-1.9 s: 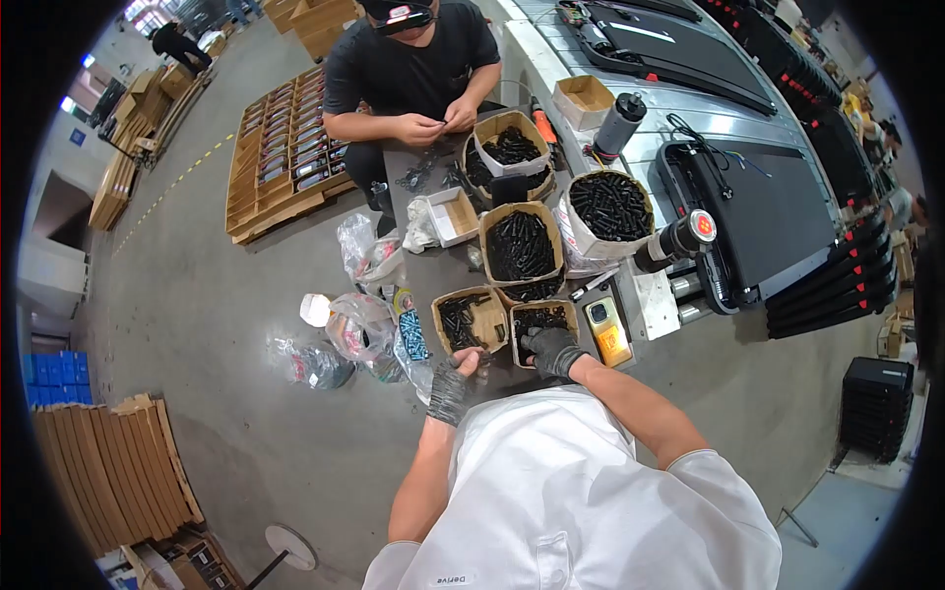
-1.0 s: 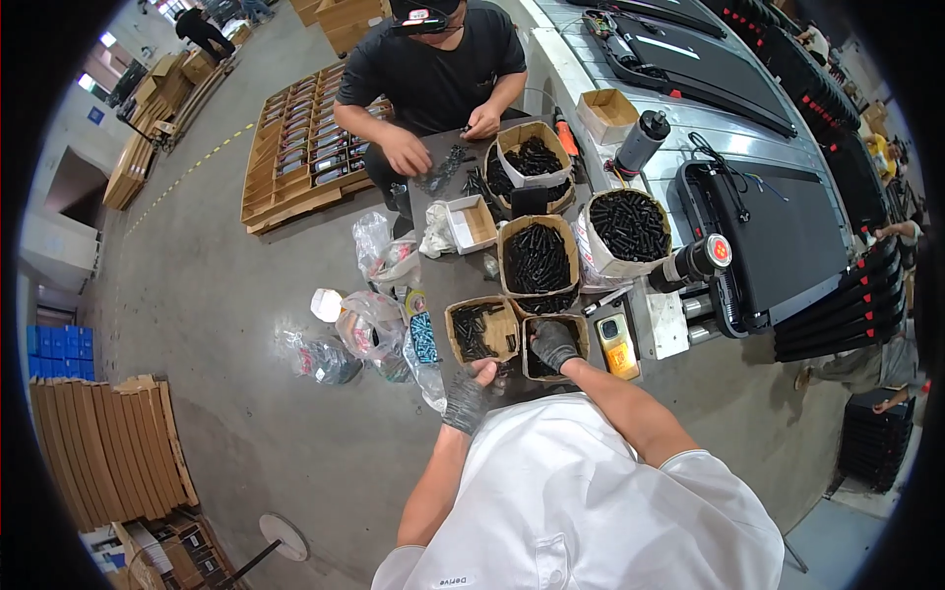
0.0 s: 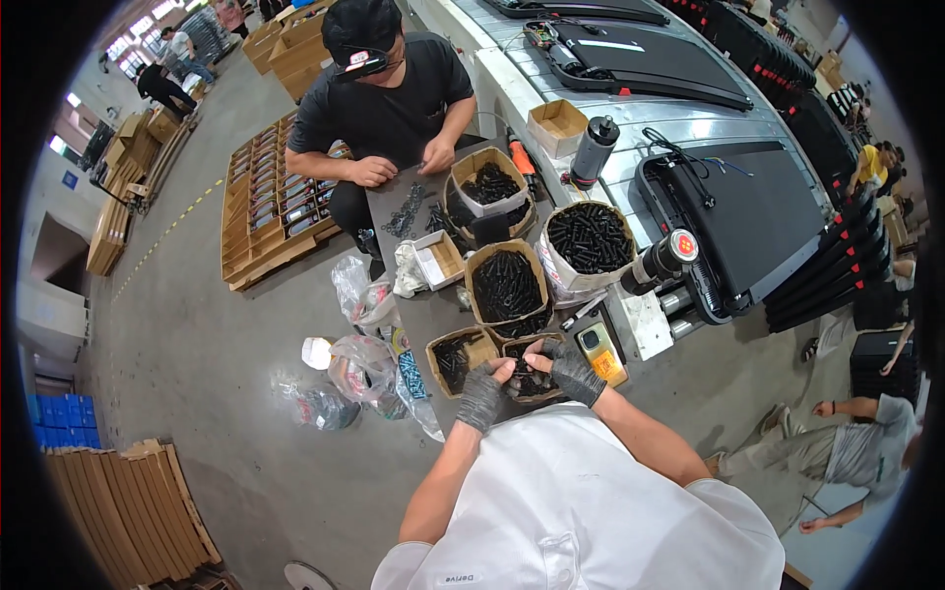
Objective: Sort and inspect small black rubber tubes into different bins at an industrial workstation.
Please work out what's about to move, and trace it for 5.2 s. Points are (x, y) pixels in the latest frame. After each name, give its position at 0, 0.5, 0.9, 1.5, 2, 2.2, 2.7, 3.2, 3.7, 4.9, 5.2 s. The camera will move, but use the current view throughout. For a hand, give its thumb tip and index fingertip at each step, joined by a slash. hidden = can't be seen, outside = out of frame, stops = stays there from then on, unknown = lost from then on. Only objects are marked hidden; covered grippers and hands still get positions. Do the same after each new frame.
handful of small black tubes: (511, 369) (516, 368) (520, 356) (518, 350) (519, 351) (516, 347) (494, 270) hidden hidden hidden hidden
left hand: (510, 362)/(515, 363) (509, 357)/(513, 356) (510, 351)/(512, 346) (511, 349)/(513, 344) (516, 354)/(517, 344) (514, 353)/(514, 338) (463, 370)/(464, 363) (451, 378)/(447, 368) (491, 379)/(484, 365) (505, 351)/(500, 343) (503, 364)/(499, 354)
right hand: (530, 358)/(528, 360) (536, 352)/(532, 345) (533, 346)/(533, 340) (529, 352)/(529, 341) (530, 353)/(528, 344) (523, 346)/(520, 337) (487, 270)/(488, 263) (516, 314)/(513, 305) (546, 379)/(544, 370) (521, 357)/(517, 357) (517, 366)/(515, 361)

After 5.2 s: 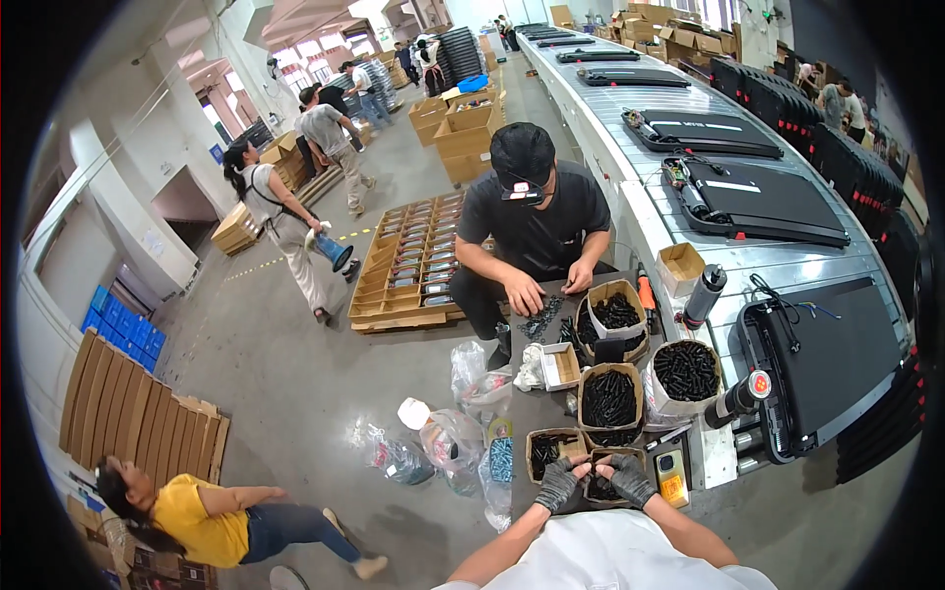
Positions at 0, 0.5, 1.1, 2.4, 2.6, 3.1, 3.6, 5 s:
handful of small black tubes: (589, 466) (596, 461) (604, 462) (569, 488) (579, 483) (584, 478) (587, 475) (591, 469)
left hand: (588, 465)/(586, 457) (594, 467)/(594, 454) (603, 466)/(602, 458) (569, 484)/(570, 478) (579, 481)/(579, 476) (581, 476)/(583, 471) (586, 473)/(588, 468) (586, 467)/(591, 465)
right hand: (599, 469)/(598, 465) (605, 470)/(603, 465) (613, 459)/(613, 457) (612, 473)/(607, 470) (625, 468)/(613, 466) (624, 471)/(608, 471) (620, 475)/(611, 467) (628, 465)/(620, 457)

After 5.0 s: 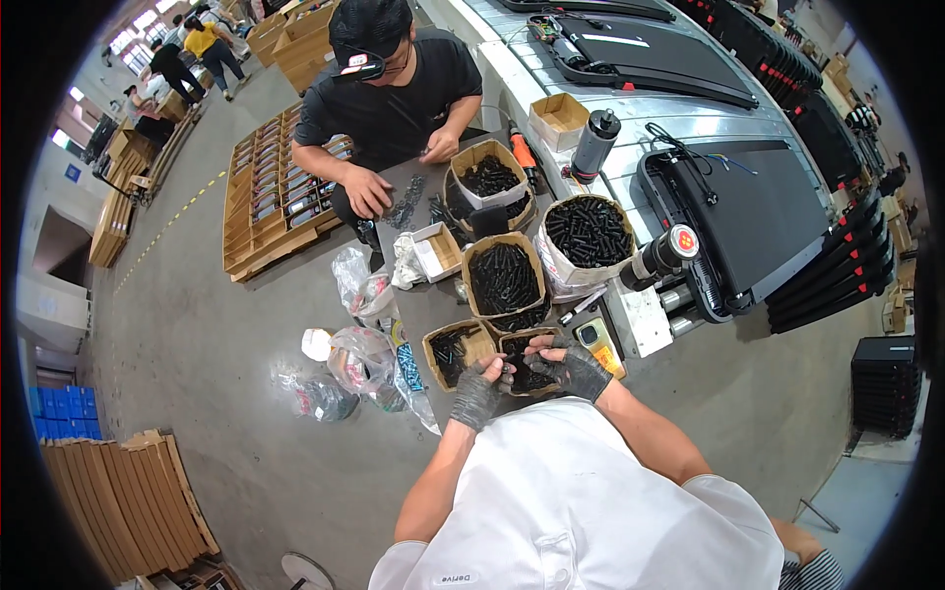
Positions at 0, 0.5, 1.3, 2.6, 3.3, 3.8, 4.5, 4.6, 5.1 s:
handful of small black tubes: (506, 363) (510, 365) (514, 364) (493, 382) (508, 374) (516, 367) (520, 362) (521, 361) (513, 362)
right hand: (547, 352)/(535, 343) (544, 355)/(530, 345) (532, 354)/(527, 348) (532, 368)/(529, 362) (538, 356)/(533, 362) (531, 355)/(525, 356) (530, 349)/(526, 348) (529, 349)/(527, 348) (529, 353)/(526, 360)

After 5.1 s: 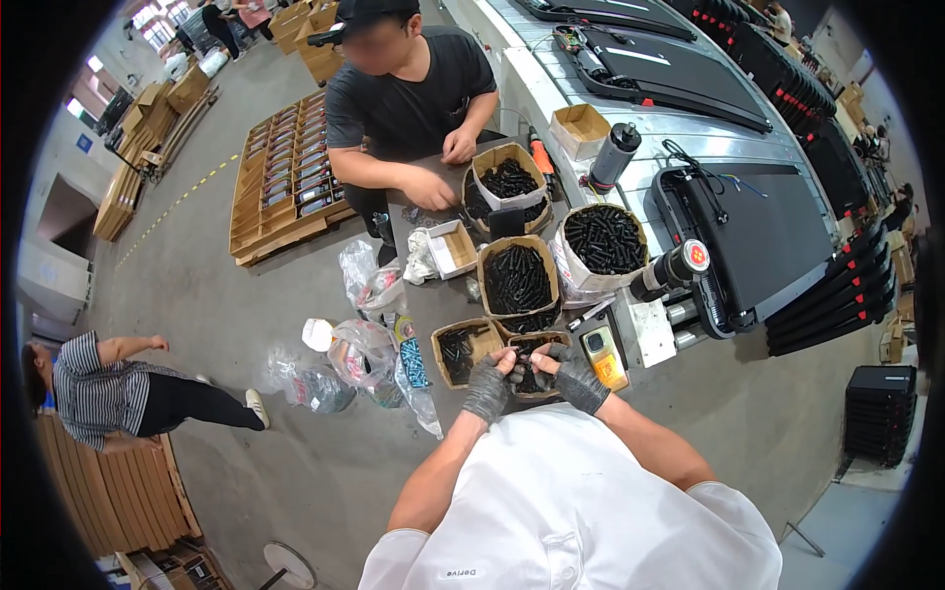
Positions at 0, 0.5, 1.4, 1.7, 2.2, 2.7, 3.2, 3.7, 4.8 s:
handful of small black tubes: (521, 363) (523, 362) (523, 359) (520, 355) (524, 351) (527, 348) (527, 361) (526, 348) (483, 267)
left hand: (512, 354)/(516, 350) (513, 353)/(516, 348) (515, 352)/(520, 351) (512, 349)/(517, 348) (515, 347)/(523, 341) (520, 354)/(526, 340) (531, 374)/(532, 363) (526, 356)/(521, 349) (487, 268)/(482, 262)

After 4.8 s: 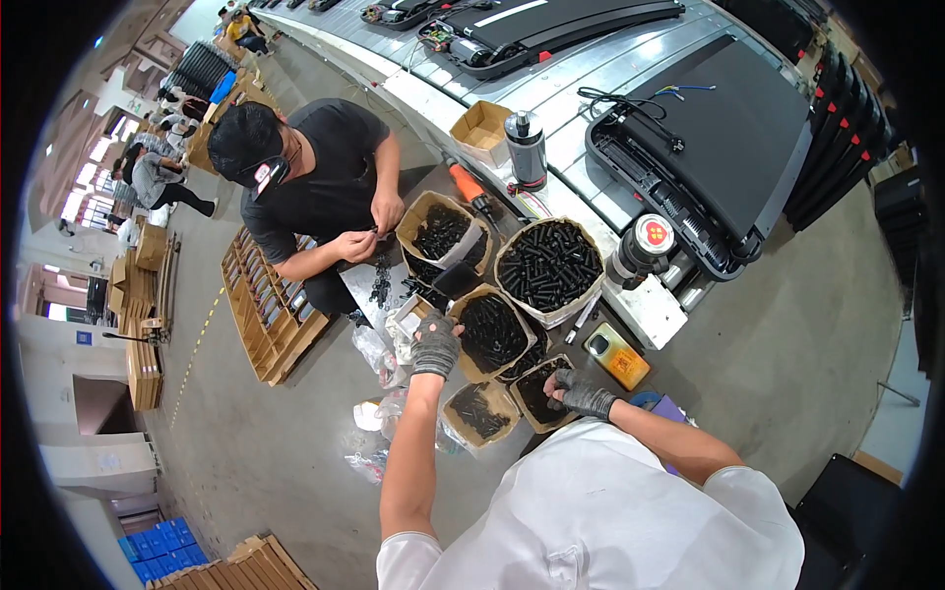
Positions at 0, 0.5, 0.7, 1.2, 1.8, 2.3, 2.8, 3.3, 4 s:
handful of small black tubes: hidden hidden hidden hidden (494, 400) (519, 412) (535, 412) (528, 413) (533, 406)
left hand: (460, 328)/(453, 324) (438, 379)/(433, 377) (479, 417)/(471, 409) (486, 400)/(485, 389) (493, 404)/(488, 395) (514, 411)/(520, 408) (527, 408)/(531, 402) (531, 415)/(529, 409) (529, 408)/(531, 402)
right hand: (556, 396)/(546, 392) (561, 397)/(555, 396) (563, 394)/(556, 394) (574, 395)/(569, 394) (562, 396)/(558, 393) (534, 406)/(530, 400) (543, 420)/(539, 411) (554, 396)/(547, 385) (545, 407)/(540, 399)

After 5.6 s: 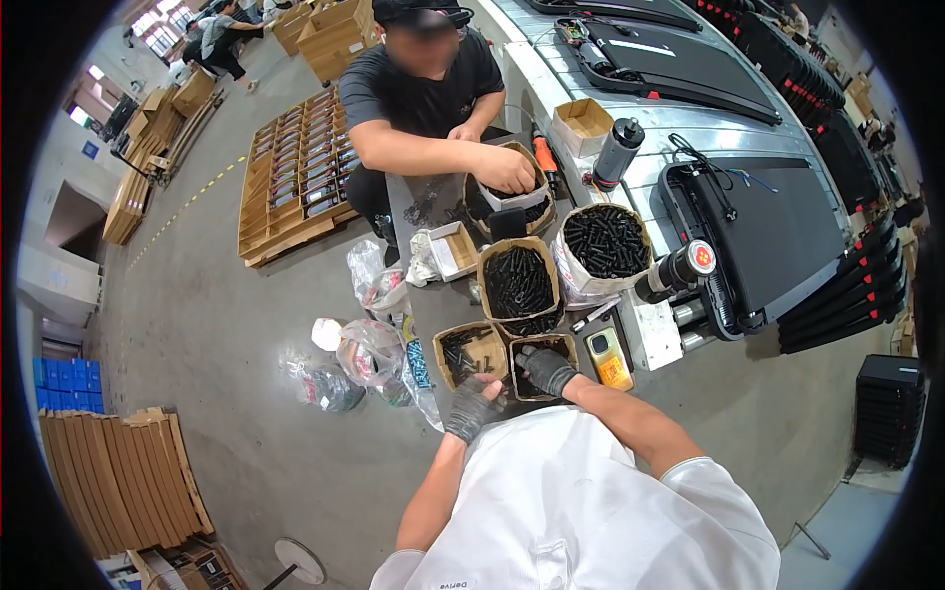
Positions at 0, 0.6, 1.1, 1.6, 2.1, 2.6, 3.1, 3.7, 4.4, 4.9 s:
handful of small black tubes: (501, 388) (508, 384) (512, 381) (525, 373) (530, 368) (531, 371) (527, 366) (525, 364) (535, 353) (532, 354)
left hand: (496, 383)/(495, 381) (504, 381)/(503, 381) (511, 375)/(510, 375) (520, 370)/(521, 370) (523, 366)/(524, 370) (525, 369)/(527, 371) (519, 361)/(523, 363) (515, 357)/(518, 359) (524, 346)/(526, 347) (526, 350)/(527, 351)
right hand: (528, 377)/(521, 360) (545, 366)/(535, 365) (546, 357)/(537, 363) (544, 361)/(536, 366) (546, 356)/(537, 360) (542, 360)/(534, 361) (538, 361)/(533, 358) (544, 356)/(542, 350) (542, 354)/(547, 348) (539, 356)/(547, 344)

